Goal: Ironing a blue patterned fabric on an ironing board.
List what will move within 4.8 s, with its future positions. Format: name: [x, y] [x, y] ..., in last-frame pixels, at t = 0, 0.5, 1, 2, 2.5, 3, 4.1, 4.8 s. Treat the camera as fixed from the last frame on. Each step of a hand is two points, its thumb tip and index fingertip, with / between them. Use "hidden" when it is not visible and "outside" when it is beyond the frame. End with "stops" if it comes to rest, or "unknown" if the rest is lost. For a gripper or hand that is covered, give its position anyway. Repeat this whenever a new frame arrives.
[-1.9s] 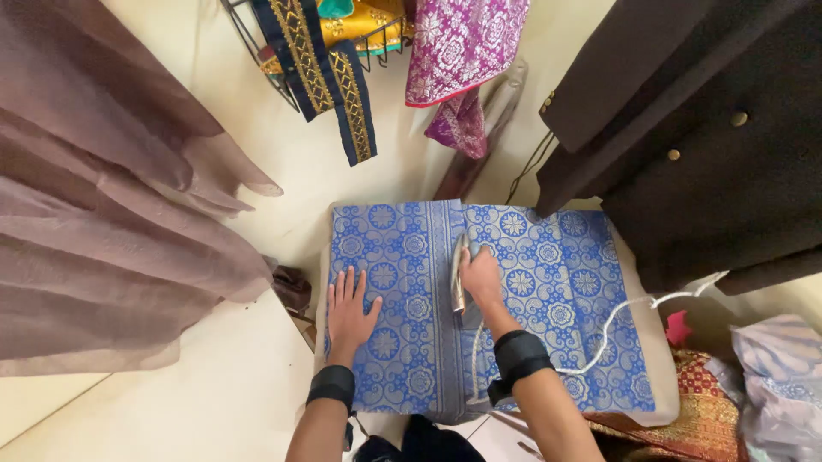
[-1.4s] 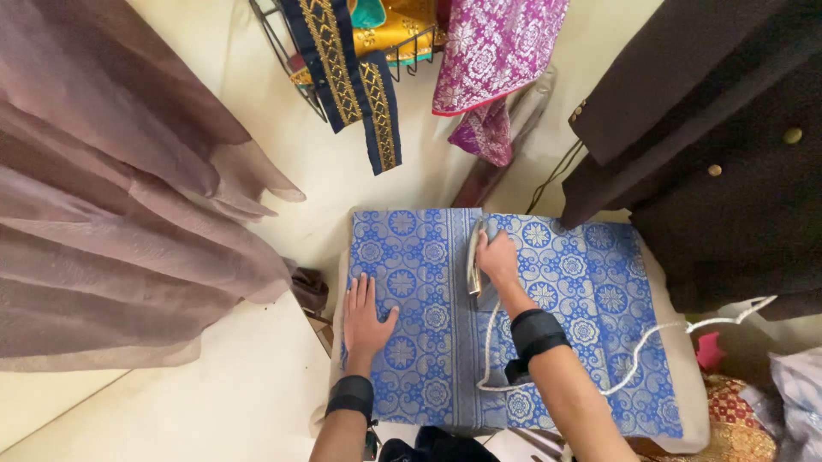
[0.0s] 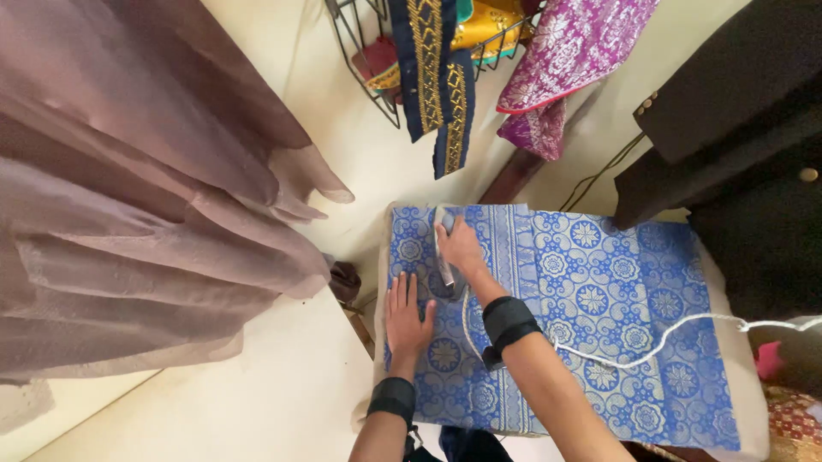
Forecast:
corded clothes iron: [446, 253] [425, 247] [412, 252] [519, 349] [525, 411] [484, 375] [464, 410] [528, 350]
left hand: [433, 301]/[412, 274] [422, 306]/[397, 275] [403, 304]/[384, 279] [430, 376]/[408, 341] [426, 401]/[401, 366] [416, 404]/[401, 367] [431, 400]/[418, 363] [443, 335]/[422, 298]
right hand: [436, 224]/[454, 222] [415, 217]/[432, 212] [404, 226]/[423, 225] [521, 321]/[543, 321] [522, 385]/[537, 387] [480, 356]/[498, 356] [457, 387]/[477, 386] [530, 326]/[546, 332]

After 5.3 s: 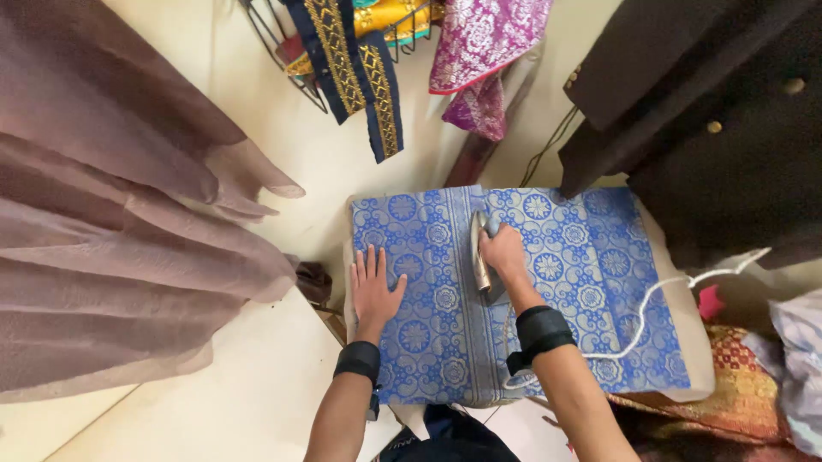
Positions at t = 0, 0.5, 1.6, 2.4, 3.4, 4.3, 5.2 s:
corded clothes iron: [485, 255] [467, 228] [387, 245] [379, 247] [473, 222] [501, 294] [511, 401]
left hand: [403, 276]/[380, 248] [396, 269]/[370, 244] [394, 290]/[372, 265] [399, 294]/[365, 271] [401, 294]/[368, 268] [400, 316]/[371, 289] [405, 394]/[377, 360]
right hand: [482, 230]/[499, 233] [459, 202]/[474, 204] [373, 223]/[390, 222] [365, 229]/[381, 222] [466, 198]/[484, 194] [503, 268]/[522, 270] [505, 373]/[521, 373]

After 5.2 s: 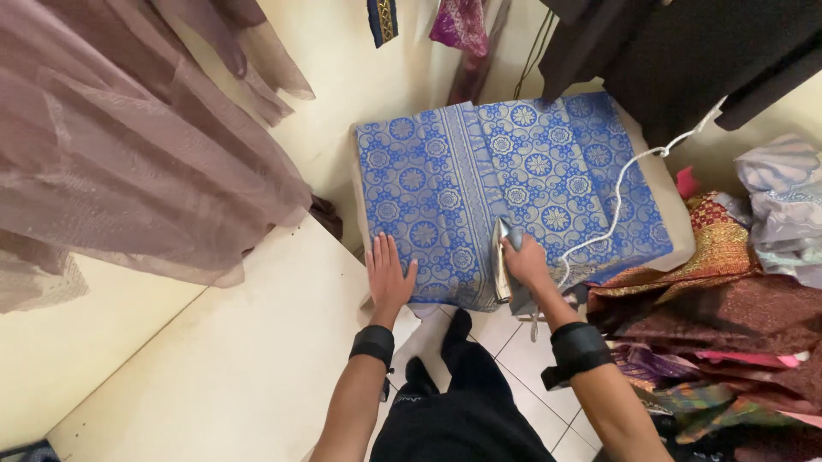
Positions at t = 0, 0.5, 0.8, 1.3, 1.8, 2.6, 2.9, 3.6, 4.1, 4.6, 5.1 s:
corded clothes iron: [509, 263] [442, 242] [414, 245] [396, 279] [448, 248] [441, 164] [435, 141] [430, 130] [455, 120] [467, 141] [497, 204]
left hand: [414, 262]/[387, 235] [395, 276]/[385, 251] [381, 286]/[372, 265] [374, 277]/[368, 257] [423, 252]/[407, 225] [417, 192]/[392, 166] [414, 172]/[389, 148] [406, 169]/[383, 147] [403, 172]/[380, 150] [400, 171]/[377, 149] [411, 224]/[390, 199]
right hand: [501, 237]/[516, 240] [432, 223]/[448, 222] [400, 221]/[416, 218] [385, 263]/[401, 258] [442, 231]/[460, 223] [432, 142]/[449, 138] [425, 117]/[440, 114] [421, 107]/[436, 100] [448, 96]/[464, 97] [463, 116]/[478, 121] [496, 181]/[515, 186]

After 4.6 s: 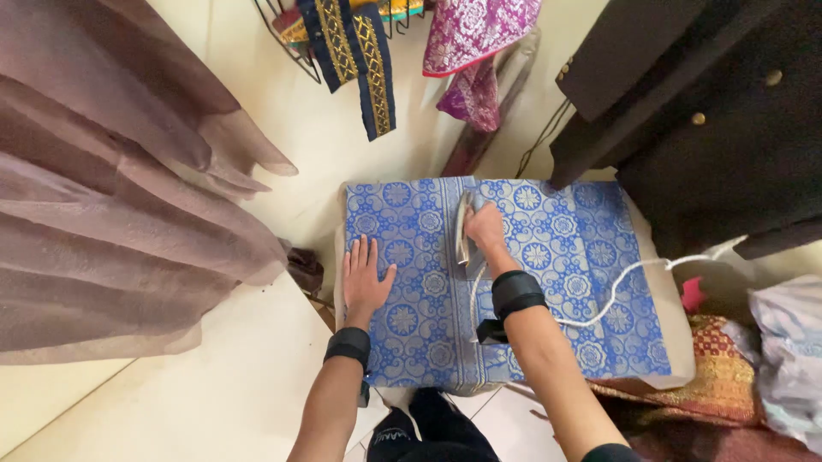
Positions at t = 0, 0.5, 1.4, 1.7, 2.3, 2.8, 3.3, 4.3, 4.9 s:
corded clothes iron: [469, 231] [494, 308] [497, 348] [498, 330] [455, 334] [433, 345] [405, 336] [375, 346] [466, 296]
left hand: [392, 265]/[371, 237] [397, 330]/[378, 299] [391, 367]/[373, 332] [388, 368]/[371, 332] [391, 371]/[372, 334] [380, 356]/[367, 325] [348, 367]/[334, 339] [351, 363]/[348, 339] [397, 318]/[371, 289]
right hand: [468, 207]/[483, 211] [496, 284]/[516, 290] [497, 323]/[516, 328] [497, 307]/[512, 310] [450, 311]/[466, 312] [427, 327]/[446, 319] [396, 315]/[410, 312] [364, 326]/[384, 313] [463, 274]/[482, 269]

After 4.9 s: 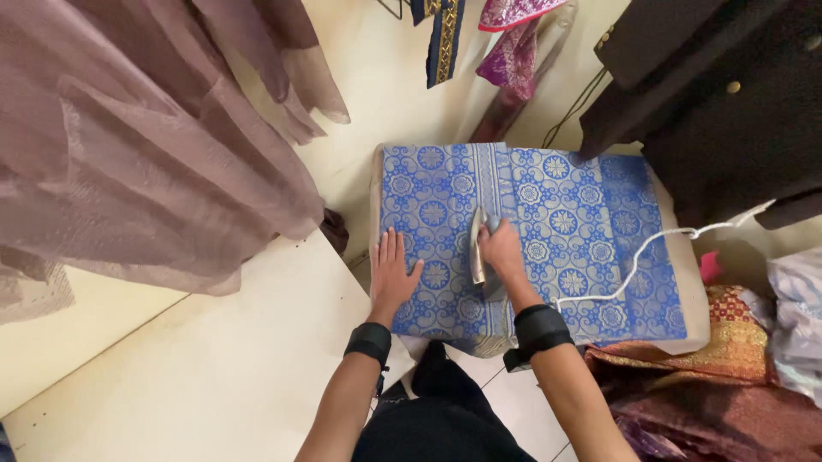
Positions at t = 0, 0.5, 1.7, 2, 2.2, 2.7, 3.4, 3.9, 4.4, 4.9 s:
corded clothes iron: [483, 248] [469, 215] [412, 221] [405, 233] [398, 230] [423, 221] [455, 263] [403, 246] [389, 281] [452, 302]
left hand: [420, 261]/[396, 232] [417, 253]/[394, 228] [413, 256]/[388, 230] [406, 256]/[382, 232] [405, 257]/[381, 232] [401, 253]/[377, 231] [399, 256]/[381, 232] [367, 282]/[352, 255] [375, 291]/[363, 264] [415, 282]/[399, 257]
right hand: [482, 226]/[501, 224] [468, 189]/[480, 190] [404, 198]/[417, 196] [398, 210]/[413, 205] [392, 209]/[407, 205] [418, 201]/[432, 196] [452, 245]/[469, 229] [399, 225]/[416, 212] [382, 262]/[401, 249] [450, 285]/[469, 279]

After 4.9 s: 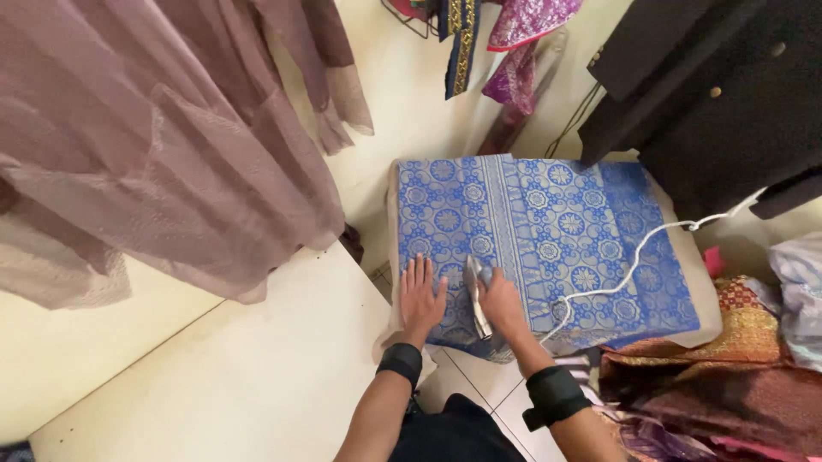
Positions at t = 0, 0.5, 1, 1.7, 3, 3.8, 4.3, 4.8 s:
corded clothes iron: [480, 298] [522, 288] [517, 228] [507, 171] [441, 183] [420, 191] stops
left hand: [445, 279]/[427, 257] [458, 270]/[422, 240] [450, 227]/[418, 202] [440, 174]/[410, 152] [429, 210]/[403, 193] [433, 210]/[400, 192] [430, 211]/[399, 191] [425, 207]/[396, 191]
right hand: [478, 281]/[495, 275] [523, 267]/[540, 268] [521, 204]/[536, 207] [507, 153]/[519, 154] [431, 170]/[452, 160] [414, 173]/[426, 167] stops

